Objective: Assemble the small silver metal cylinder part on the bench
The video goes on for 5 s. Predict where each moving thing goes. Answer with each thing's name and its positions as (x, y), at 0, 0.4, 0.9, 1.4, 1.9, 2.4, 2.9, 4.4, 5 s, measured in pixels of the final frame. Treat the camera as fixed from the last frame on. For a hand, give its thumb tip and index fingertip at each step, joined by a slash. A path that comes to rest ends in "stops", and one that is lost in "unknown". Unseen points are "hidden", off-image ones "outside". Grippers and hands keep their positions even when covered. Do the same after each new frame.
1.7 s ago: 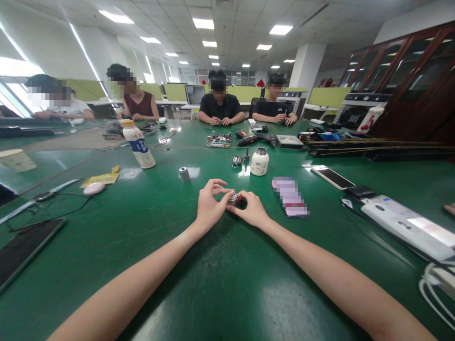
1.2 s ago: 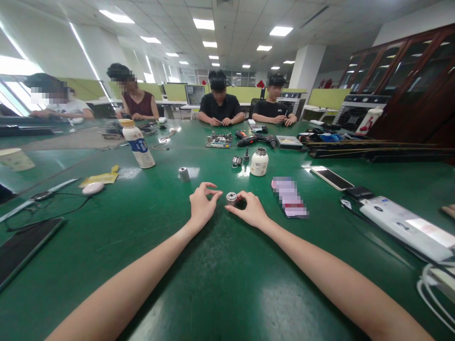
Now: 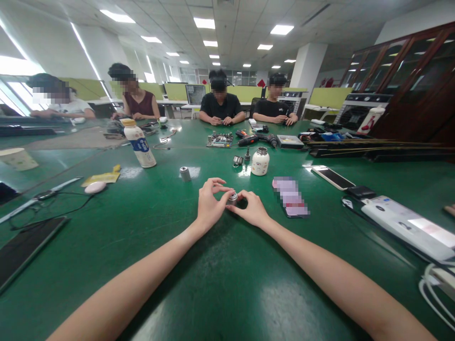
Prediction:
left hand: (230, 190)/(228, 189) (222, 197)/(218, 193) (233, 192)/(227, 189) (229, 187)/(226, 186) (227, 189)/(224, 186) (222, 195)/(220, 189) (233, 193)/(231, 187) (230, 191)/(226, 189) (232, 189)/(223, 188)

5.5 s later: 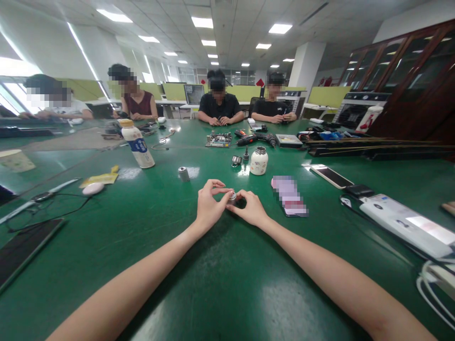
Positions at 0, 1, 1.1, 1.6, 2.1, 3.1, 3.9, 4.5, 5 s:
left hand: (231, 192)/(227, 190) (233, 191)/(226, 191) (233, 192)/(226, 190) (232, 191)/(226, 184) (229, 188)/(223, 186) (231, 190)/(226, 189) (231, 191)/(225, 184) (221, 197)/(219, 196) (234, 195)/(230, 190)

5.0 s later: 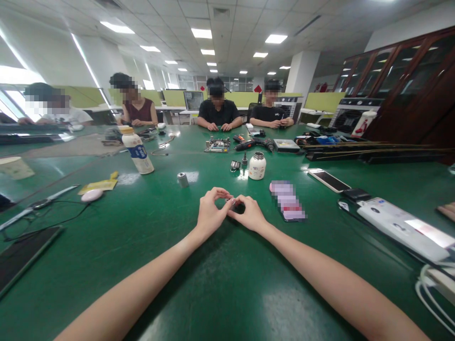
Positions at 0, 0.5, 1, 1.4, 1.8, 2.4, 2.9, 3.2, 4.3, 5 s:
small silver metal cylinder part: (233, 204) (233, 203) (230, 202) (231, 204) (230, 202) (232, 204) (233, 204) (232, 209) (235, 231) (235, 231)
left hand: (233, 200)/(228, 196) (230, 198)/(225, 193) (226, 195)/(221, 191) (231, 197)/(226, 194) (223, 203)/(219, 197) (232, 199)/(228, 193) (231, 197)/(226, 192) (232, 201)/(227, 196) (235, 226)/(229, 220) (233, 226)/(235, 224)
right hand: (225, 214)/(232, 207) (224, 214)/(232, 207) (224, 213)/(233, 208) (224, 213)/(233, 208) (224, 213)/(233, 208) (225, 213)/(232, 207) (224, 213)/(233, 207) (225, 214)/(232, 209) (227, 239)/(229, 226) (227, 235)/(226, 225)

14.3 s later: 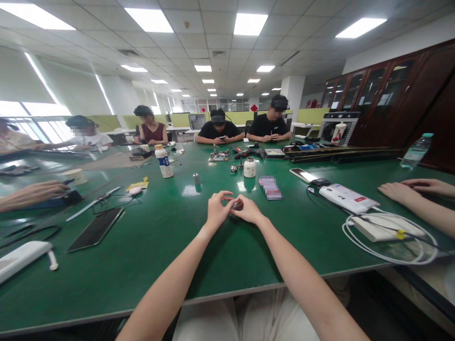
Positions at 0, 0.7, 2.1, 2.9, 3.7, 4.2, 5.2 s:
left hand: (234, 200)/(233, 195) (235, 200)/(233, 194) (233, 202)/(232, 192) (227, 206)/(224, 200) (234, 201)/(231, 194) stops

